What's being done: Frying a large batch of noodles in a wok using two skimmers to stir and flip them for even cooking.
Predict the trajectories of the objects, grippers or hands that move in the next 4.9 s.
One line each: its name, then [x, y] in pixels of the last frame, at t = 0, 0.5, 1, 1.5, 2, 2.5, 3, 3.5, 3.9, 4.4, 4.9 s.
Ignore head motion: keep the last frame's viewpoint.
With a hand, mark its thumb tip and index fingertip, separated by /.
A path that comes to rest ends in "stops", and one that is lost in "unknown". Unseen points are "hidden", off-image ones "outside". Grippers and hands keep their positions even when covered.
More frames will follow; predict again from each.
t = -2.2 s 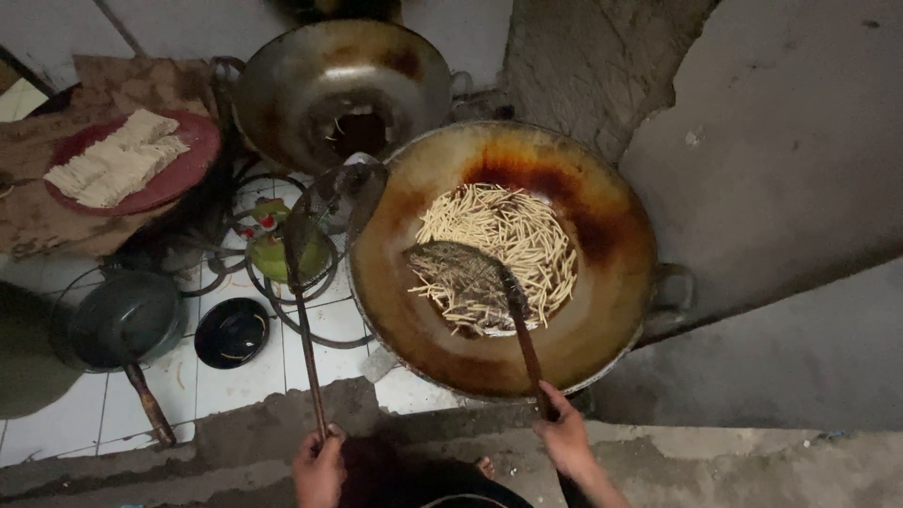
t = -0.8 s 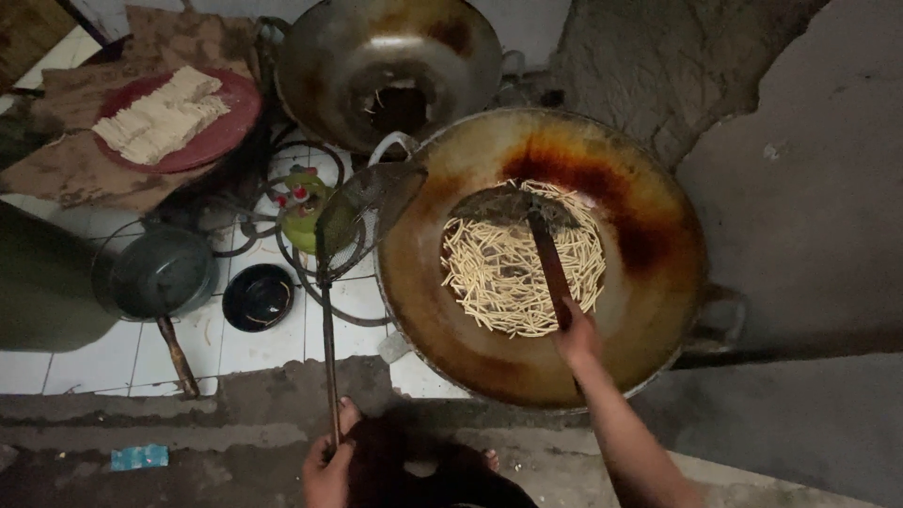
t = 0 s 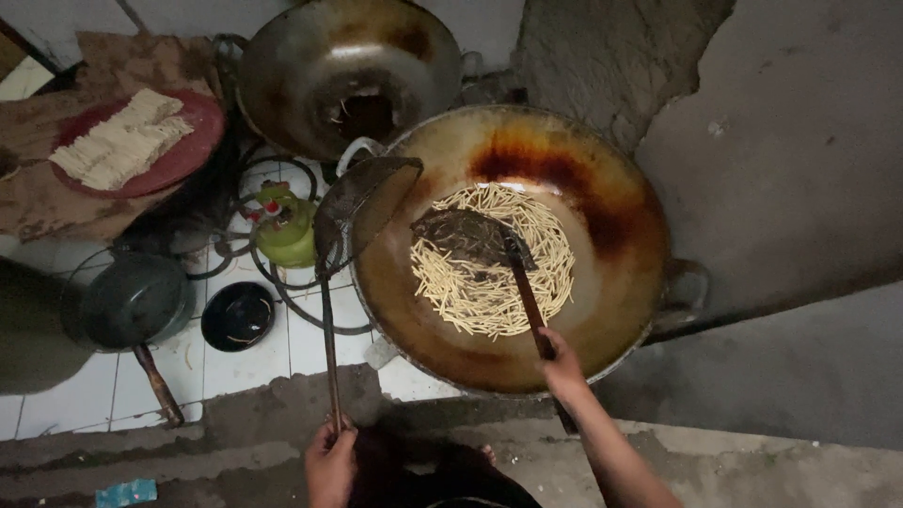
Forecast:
mesh skimmer with thin handle: [358, 212] [371, 213] [379, 222] [392, 216] [415, 217] [435, 118] [401, 229] [381, 239] [385, 238] [380, 233] [373, 235]
wire skimmer with thick wooden handle: [477, 240] [471, 258] [520, 265] [547, 252] [564, 266] [609, 205] [523, 306] [578, 323] [594, 320] [599, 308] [613, 303]
left hand: [352, 430]/[351, 425] [361, 434]/[363, 429] [366, 437]/[352, 457] [373, 433]/[364, 447] [389, 425]/[391, 427] [350, 395]/[348, 392] [326, 426]/[318, 427] [313, 434]/[313, 431] [312, 434]/[312, 431] [305, 433]/[303, 440] [311, 435]/[313, 437]
right hand: [536, 365]/[536, 331] [529, 397]/[532, 355] [602, 413]/[599, 373] [585, 388]/[593, 356] [594, 397]/[605, 365] [605, 444]/[627, 422] [520, 488]/[532, 498] outside outside outside [605, 504]/outside

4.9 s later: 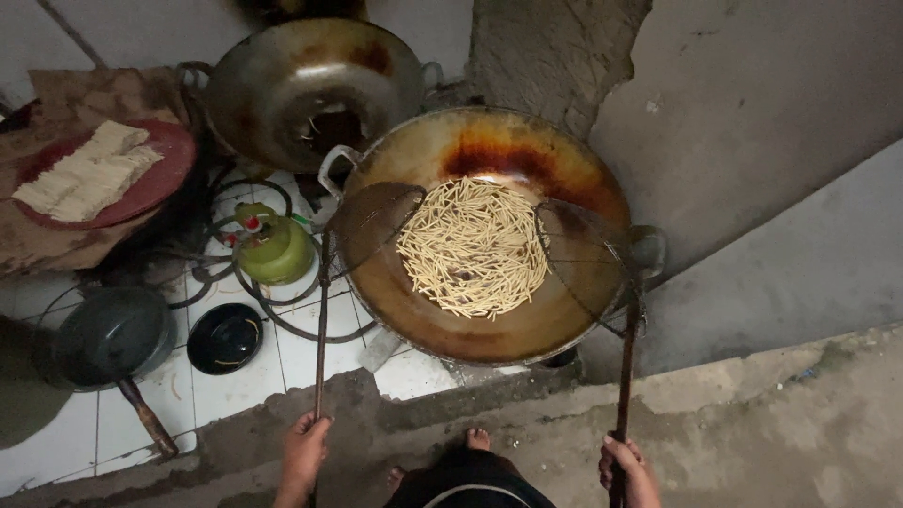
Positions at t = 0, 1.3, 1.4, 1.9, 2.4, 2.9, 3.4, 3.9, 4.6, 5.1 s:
right hand: [607, 436]/[618, 454] [595, 425]/[613, 443] [595, 423]/[612, 443] [596, 421]/[608, 440] [598, 418]/[609, 436] [600, 416]/[609, 433] [601, 416]/[611, 434] [600, 416]/[604, 428] stops

